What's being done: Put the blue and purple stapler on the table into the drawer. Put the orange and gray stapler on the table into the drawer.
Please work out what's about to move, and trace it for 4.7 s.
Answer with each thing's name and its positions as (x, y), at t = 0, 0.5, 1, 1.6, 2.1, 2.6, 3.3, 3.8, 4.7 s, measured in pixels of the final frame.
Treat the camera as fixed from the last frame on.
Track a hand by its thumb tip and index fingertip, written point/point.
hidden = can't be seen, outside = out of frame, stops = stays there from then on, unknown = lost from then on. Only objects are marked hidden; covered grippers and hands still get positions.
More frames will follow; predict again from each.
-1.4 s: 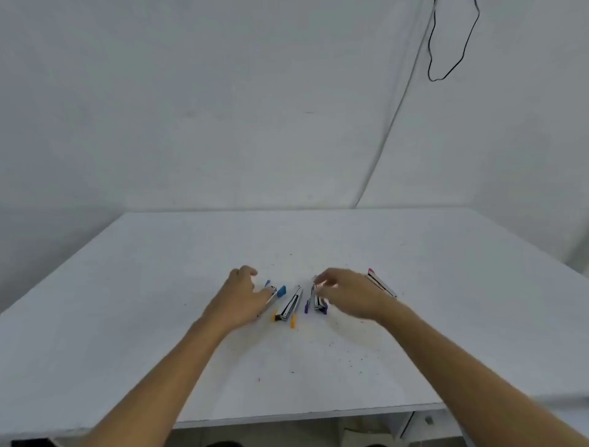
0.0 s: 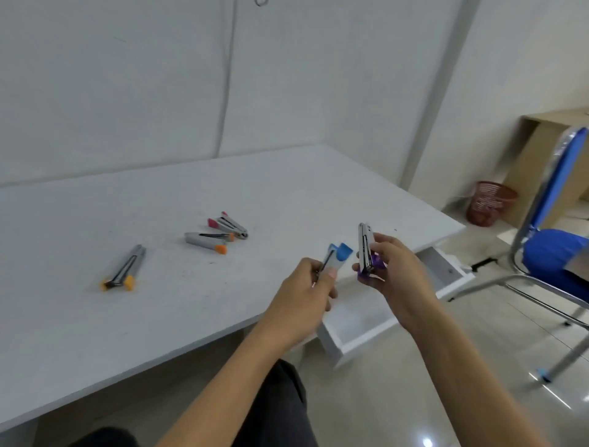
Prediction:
blue and gray stapler: (332, 261) (368, 298) (360, 293) stops
purple and gray stapler: (367, 251) (396, 280) (379, 282) (383, 290) stops
yellow-orange and gray stapler: (124, 269) (124, 269) (124, 269) (124, 269) (124, 269) (132, 263) (293, 271) (370, 300) (348, 291)
orange and gray stapler: (210, 241) (210, 241) (210, 241) (210, 241) (210, 241) (196, 256) (333, 245) (418, 279) (404, 281)
left hand: (332, 263)/(333, 271) (364, 313)/(359, 303) (361, 312)/(360, 295) (324, 300)/(336, 290) (142, 271)/(137, 261) (126, 273)/(123, 268) (279, 262)/(301, 277) (378, 305)/(373, 312) (347, 304)/(341, 300)
right hand: (373, 250)/(365, 239) (410, 289)/(395, 281) (392, 294)/(388, 284) (321, 253)/(318, 261) (214, 250)/(209, 246) (200, 255)/(198, 253) (338, 241)/(313, 244) (427, 283)/(420, 279) (427, 270)/(414, 272)

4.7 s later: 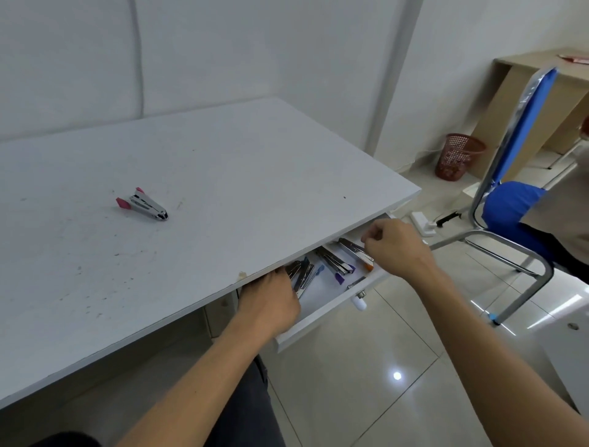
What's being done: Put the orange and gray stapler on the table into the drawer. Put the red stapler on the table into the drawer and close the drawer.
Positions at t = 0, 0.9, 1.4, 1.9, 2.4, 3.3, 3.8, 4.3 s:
yellow-orange and gray stapler: (292, 271) hidden hidden hidden hidden hidden (287, 284) hidden
red and gray stapler: (143, 205) (143, 205) (158, 227) (315, 246) (360, 248) (348, 250) (348, 250) hidden
white desk drawer: (333, 278) (333, 278) (333, 278) (333, 278) (333, 278) (333, 278) (344, 270) (338, 251)
left hand: (288, 287)/(284, 282) (94, 259)/(106, 242) (121, 270)/(129, 253) (283, 286)/(295, 275) (318, 290)/(329, 281) (309, 301)/(325, 294) (302, 288)/(299, 255) (304, 290)/(285, 224)
right hand: (376, 243)/(363, 246) (145, 227)/(146, 197) (167, 235)/(172, 230) (327, 269)/(305, 251) (388, 258)/(376, 260) (369, 301)/(375, 299) (347, 301)/(357, 300) (327, 266)/(344, 264)

